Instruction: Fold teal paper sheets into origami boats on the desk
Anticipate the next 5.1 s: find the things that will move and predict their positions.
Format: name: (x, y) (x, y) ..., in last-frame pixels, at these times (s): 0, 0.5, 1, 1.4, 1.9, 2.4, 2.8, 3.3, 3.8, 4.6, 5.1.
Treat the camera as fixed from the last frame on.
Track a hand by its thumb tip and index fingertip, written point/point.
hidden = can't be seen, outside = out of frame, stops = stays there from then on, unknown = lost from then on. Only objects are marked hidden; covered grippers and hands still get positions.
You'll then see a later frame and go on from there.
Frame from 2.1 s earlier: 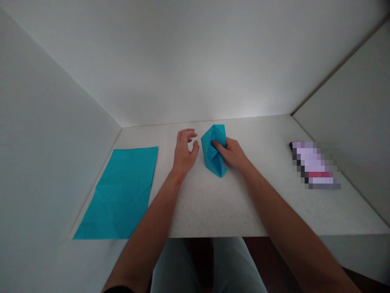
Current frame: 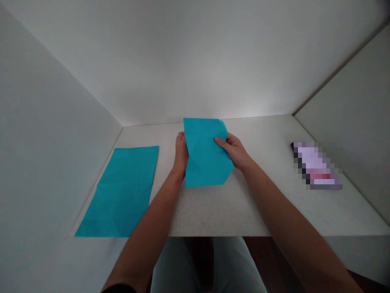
creased teal paper sheet: (207, 152) (208, 146) (199, 137) (190, 134) (213, 154) (214, 152) (211, 148) (209, 144) (209, 142) (212, 142) (216, 146)
right hand: (215, 138)/(210, 135) (214, 140)/(216, 131) (214, 145)/(211, 143) (213, 148)/(217, 150) (219, 138)/(225, 125) (231, 127)/(230, 128) (231, 126)/(232, 128) (232, 127)/(235, 127) (230, 129)/(234, 134) (232, 126)/(234, 132) (233, 126)/(234, 131)

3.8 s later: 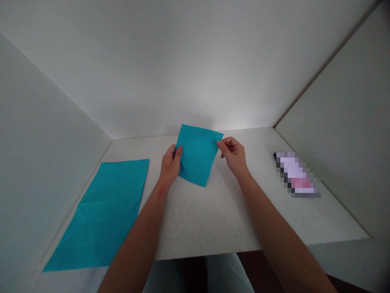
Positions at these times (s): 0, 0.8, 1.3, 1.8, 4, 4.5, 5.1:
creased teal paper sheet: (199, 155) (201, 154) (205, 158) (206, 159) hidden (181, 173) (213, 168)
left hand: (182, 145)/(183, 152) (185, 147)/(186, 153) (191, 151)/(190, 158) (192, 152)/(192, 157) unknown
right hand: (217, 142)/(221, 146) (218, 140)/(221, 144) (220, 139)/(221, 143) (223, 138)/(227, 146) (206, 150)/(211, 136) (205, 148)/(199, 143) (227, 145)/(233, 134)

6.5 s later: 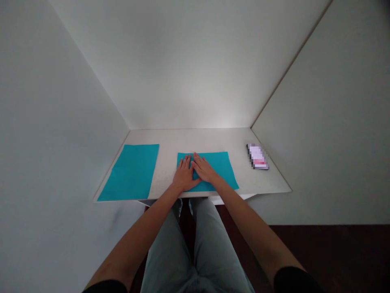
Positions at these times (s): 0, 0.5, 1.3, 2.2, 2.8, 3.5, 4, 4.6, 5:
creased teal paper sheet: (207, 171) (203, 173) (206, 170) (203, 171) (200, 174) (203, 178) (202, 172) (198, 174) (199, 175)
left hand: (202, 176)/(194, 159) (197, 167)/(183, 157) (194, 166)/(184, 153) (194, 183)/(186, 166) (187, 201)/(190, 186) (183, 186)/(181, 187) (193, 183)/(189, 168) (196, 183)/(187, 170) (196, 184)/(187, 171)
right hand: (193, 163)/(193, 155) (212, 167)/(215, 154) (198, 166)/(199, 154) (211, 172)/(212, 160) (207, 206)/(203, 188) (221, 180)/(217, 177) (221, 178)/(230, 165) (213, 194)/(213, 189) (221, 184)/(221, 183)

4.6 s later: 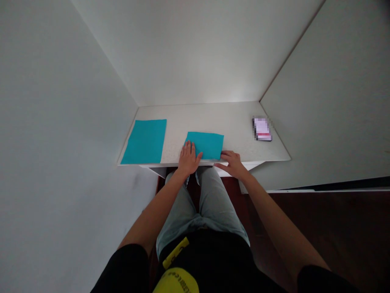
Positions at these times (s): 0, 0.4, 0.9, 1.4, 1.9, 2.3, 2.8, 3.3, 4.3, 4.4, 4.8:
creased teal paper sheet: (203, 146) (203, 147) (202, 145) (201, 144) (200, 147) (199, 149) (200, 147) (210, 142) (201, 148) (200, 149) (205, 150)
left hand: (201, 153)/(193, 143) (201, 154)/(193, 144) (201, 152)/(201, 139) (193, 143)/(188, 132) (204, 165)/(203, 149) (201, 164)/(201, 150) (200, 159)/(198, 156) (195, 151)/(184, 137) (202, 155)/(193, 139) (202, 160)/(191, 138) (197, 165)/(200, 153)
right hand: (215, 162)/(216, 159) (223, 154)/(224, 153) (197, 148)/(198, 138) (213, 148)/(211, 137) (214, 149)/(211, 142) (212, 169)/(207, 152) (214, 156)/(210, 153) (220, 142)/(222, 144) (213, 152)/(207, 145) (214, 150)/(207, 144) (219, 144)/(214, 141)

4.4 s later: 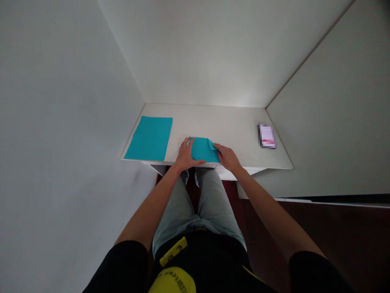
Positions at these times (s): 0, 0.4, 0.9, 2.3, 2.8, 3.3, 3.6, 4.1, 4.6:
creased teal paper sheet: (204, 150) (208, 151) (210, 150) (209, 149) (212, 150) (211, 148) (211, 150) (209, 147) (211, 147)
left hand: (205, 161)/(196, 139) (199, 165)/(204, 154) (204, 161)/(206, 153) (212, 150)/(213, 140) (211, 147)/(211, 140) (204, 161)/(204, 155) (204, 153)/(206, 147) (207, 156)/(207, 146) (206, 157)/(208, 146)
right hand: (218, 152)/(211, 146) (223, 147)/(219, 143) (225, 145)/(221, 144) (213, 158)/(212, 146) (222, 166)/(223, 151) (209, 171)/(212, 148) (217, 165)/(211, 158) (215, 149)/(217, 143) (215, 162)/(215, 147)

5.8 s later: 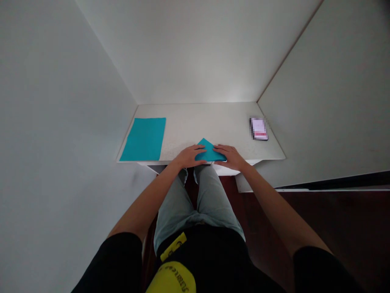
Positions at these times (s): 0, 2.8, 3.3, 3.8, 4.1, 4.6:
creased teal paper sheet: (208, 152) (203, 149) (203, 149) (202, 148) (202, 151) (195, 149)
left hand: (204, 161)/(207, 151) (202, 163)/(198, 146) (202, 163)/(198, 146) (202, 161)/(198, 147) (201, 163)/(198, 149) (203, 155)/(205, 154)

